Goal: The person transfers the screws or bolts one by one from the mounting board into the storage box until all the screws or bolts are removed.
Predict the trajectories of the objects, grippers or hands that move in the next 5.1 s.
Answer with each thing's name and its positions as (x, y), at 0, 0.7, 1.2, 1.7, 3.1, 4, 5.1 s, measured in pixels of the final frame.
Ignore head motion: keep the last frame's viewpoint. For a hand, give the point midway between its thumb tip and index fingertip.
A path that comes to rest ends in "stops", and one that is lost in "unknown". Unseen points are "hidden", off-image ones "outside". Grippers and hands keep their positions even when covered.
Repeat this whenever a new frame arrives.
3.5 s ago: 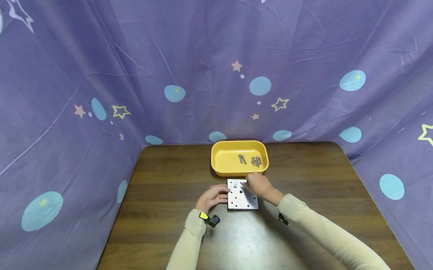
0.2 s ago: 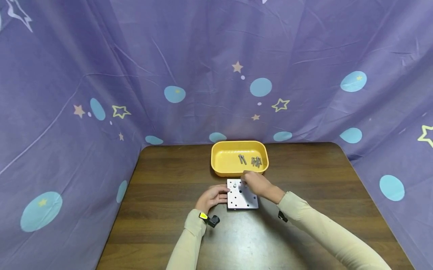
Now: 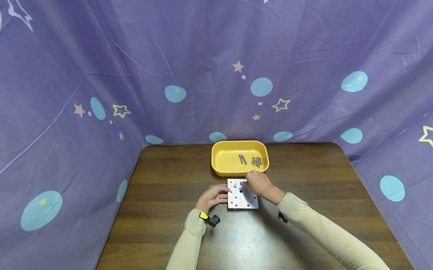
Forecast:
long silver bolt: (246, 183) (246, 182) (252, 183) (259, 185) (255, 176) (252, 148) (247, 157)
right hand: (240, 184) (242, 184) (248, 182) (254, 182) (254, 176) (247, 144) (243, 154)

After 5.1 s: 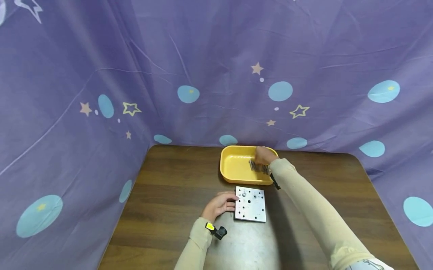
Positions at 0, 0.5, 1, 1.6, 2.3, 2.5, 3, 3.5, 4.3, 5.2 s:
right hand: (253, 161) (250, 160) (240, 185) (238, 196) stops

